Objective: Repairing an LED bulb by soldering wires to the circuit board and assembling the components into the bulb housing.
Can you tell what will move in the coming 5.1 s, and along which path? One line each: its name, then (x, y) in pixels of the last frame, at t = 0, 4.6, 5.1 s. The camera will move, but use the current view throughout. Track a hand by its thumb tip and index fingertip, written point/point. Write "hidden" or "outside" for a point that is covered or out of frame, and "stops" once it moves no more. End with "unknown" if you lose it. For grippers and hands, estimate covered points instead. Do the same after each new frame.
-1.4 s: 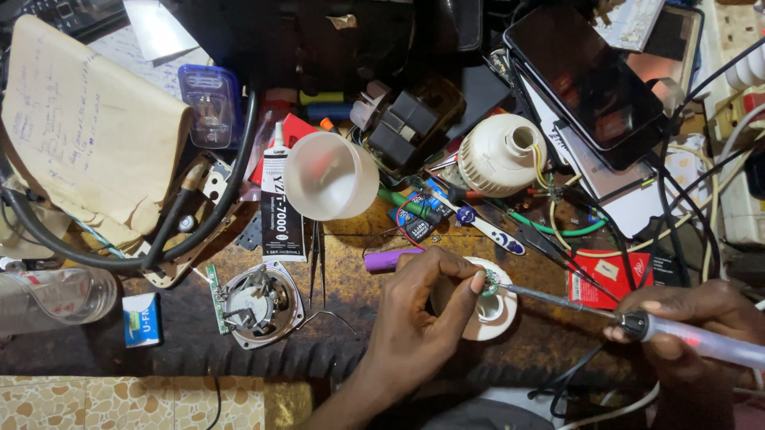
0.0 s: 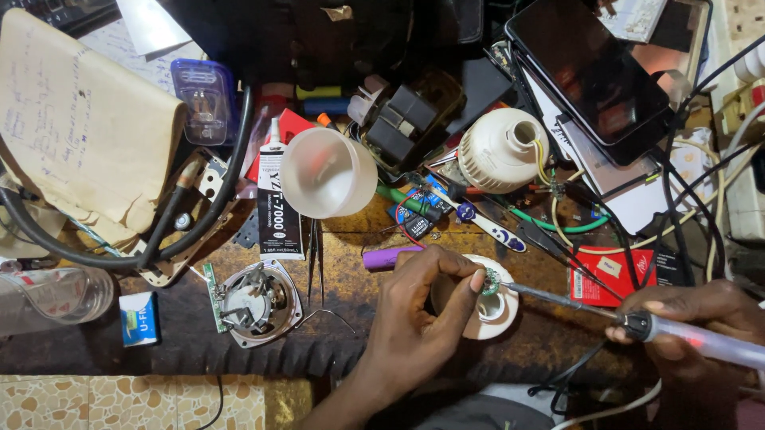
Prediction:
small green circuit board: (491, 282) (536, 285) (536, 285)
white LED bulb housing: (484, 300) (496, 310) (496, 310)
left hand: (479, 278)/(470, 284) outside outside

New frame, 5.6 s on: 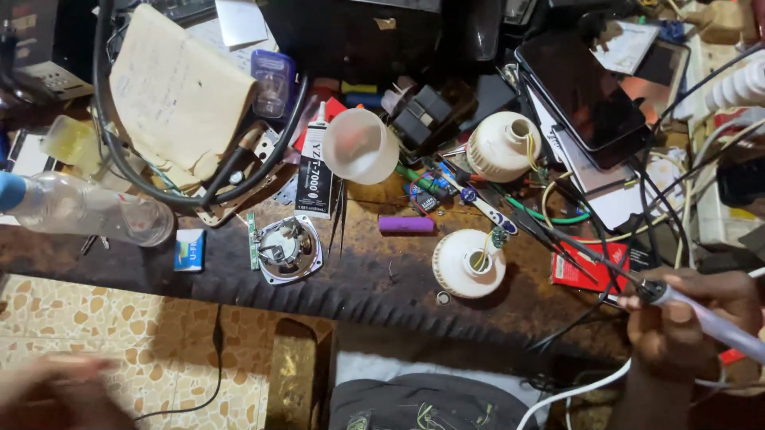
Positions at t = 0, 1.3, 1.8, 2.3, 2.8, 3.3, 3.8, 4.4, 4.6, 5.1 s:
soldering iron with translucent handle: (660, 293) (570, 263) (598, 292) (643, 312) (676, 326) (668, 326) (666, 317) (669, 330) (668, 324) (663, 305)
small green circuit board: (498, 238) (517, 274) stops
white LED bulb housing: (469, 264) (478, 247) (480, 249) stops
left hand: outside/(104, 368) (510, 270)/(502, 271) (510, 271)/(500, 273) (504, 266)/(497, 264) stops
right hand: (675, 302)/(665, 287) (517, 294)/(559, 282) (575, 315)/(574, 310) unknown

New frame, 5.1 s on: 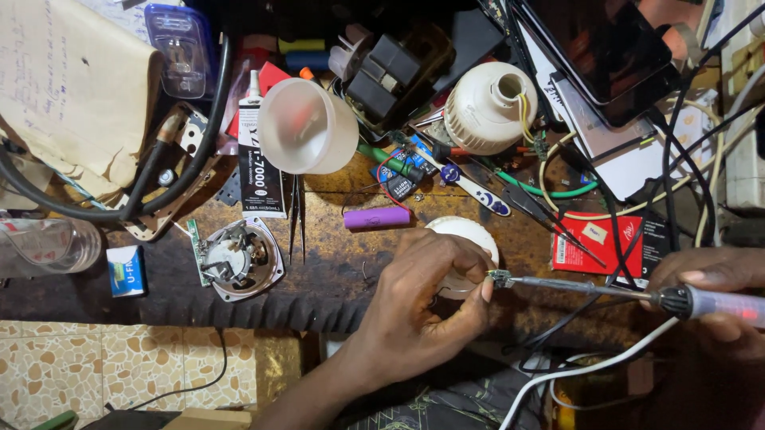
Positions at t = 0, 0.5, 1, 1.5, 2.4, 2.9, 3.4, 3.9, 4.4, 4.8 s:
soldering iron with translucent handle: (677, 301) (739, 321) (588, 272) (582, 264) (567, 258) (573, 260) (737, 323) (656, 352) (637, 342) (629, 340)
small green circuit board: (500, 278) (501, 277) (504, 274) (500, 268) stops
white LED bulb housing: (464, 245) (466, 245) (464, 259) (455, 259) (459, 262) (464, 261) (474, 259) (484, 260) stops
right hand: (718, 319)/(690, 274) (704, 350)/(666, 340) (499, 293)/(551, 303) (501, 290)/(552, 295) (491, 288)/(537, 284) (494, 287)/(542, 285) outside/(687, 336) (680, 334)/(626, 357) (659, 329)/(608, 358) (652, 329)/(603, 360)

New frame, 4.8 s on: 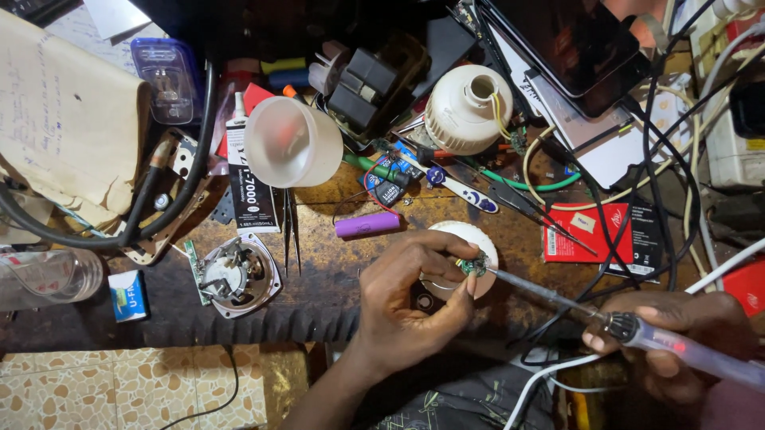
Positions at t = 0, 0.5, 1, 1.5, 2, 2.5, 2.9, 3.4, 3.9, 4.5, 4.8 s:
right hand: (644, 314)/(599, 350) (644, 316)/(597, 346) (642, 316)/(602, 352) (643, 315)/(601, 349) (646, 315)/(591, 342) (640, 314)/(598, 349) (649, 344)/(633, 323) (645, 312)/(597, 345) (645, 311)/(596, 344) (658, 315)/(608, 352) (650, 312)/(606, 349)

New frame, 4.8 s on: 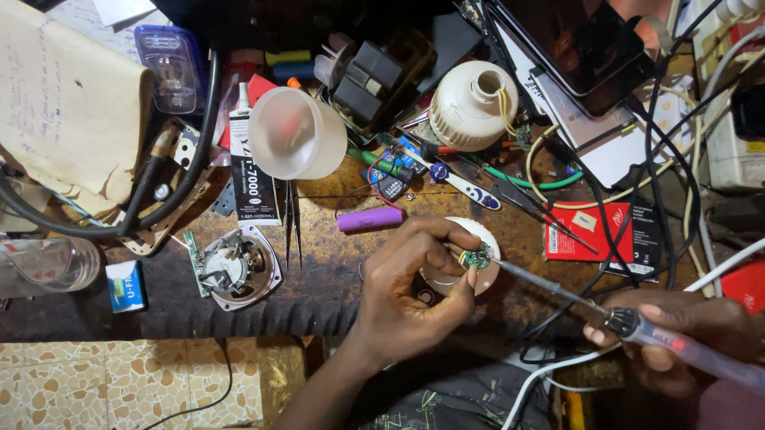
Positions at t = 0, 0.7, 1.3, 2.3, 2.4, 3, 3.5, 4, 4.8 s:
soldering iron with translucent handle: (624, 322) (621, 324) (598, 282) (521, 264) (525, 266) (542, 277) (614, 369) (592, 401) (589, 394)
small green circuit board: (476, 258) (474, 258) (473, 260) (467, 281) (465, 277) (478, 278) stops
white LED bulb housing: (463, 253) (462, 254) (462, 255) (447, 265) stops
left hand: (472, 268)/(450, 277) (468, 270)/(446, 277) (469, 272)/(447, 279) (463, 302)/(445, 309) (462, 302)/(447, 308) (469, 300)/(459, 305) (469, 300)/(462, 305) stops
right hand: (647, 313)/(603, 349) (642, 314)/(599, 349) (567, 315)/(556, 292) (476, 290)/(509, 292) (478, 291)/(511, 294) (492, 296)/(527, 298) (634, 373)/(562, 367) (621, 406)/(569, 391) (621, 391)/(562, 384)

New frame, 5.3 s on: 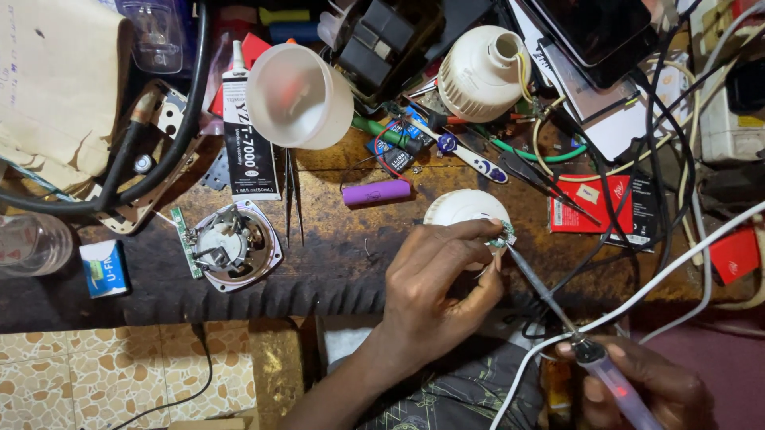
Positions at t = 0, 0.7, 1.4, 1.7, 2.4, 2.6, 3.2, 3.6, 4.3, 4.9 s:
soldering iron with translucent handle: (588, 352) (614, 319) (558, 231) (555, 228) (605, 361) (604, 367) (600, 345) (595, 346) (600, 340) (598, 339)
left hand: (498, 257)/(490, 262) (499, 264)/(494, 266) (499, 261)/(495, 251) (493, 259)/(493, 241) (495, 250)/(496, 236) (498, 248)/(499, 233) (498, 252)/(501, 237) (498, 253)/(501, 236) (502, 256)/(500, 238) (500, 253)/(496, 243)
right hand: (610, 360)/(580, 347) (574, 353)/(598, 335) (503, 260)/(546, 252) (502, 256)/(545, 253) (639, 356)/(580, 350) (638, 373)/(583, 356) (611, 371)/(626, 343) (620, 336)/(574, 359) (621, 333)/(624, 384) (626, 333)/(566, 346)

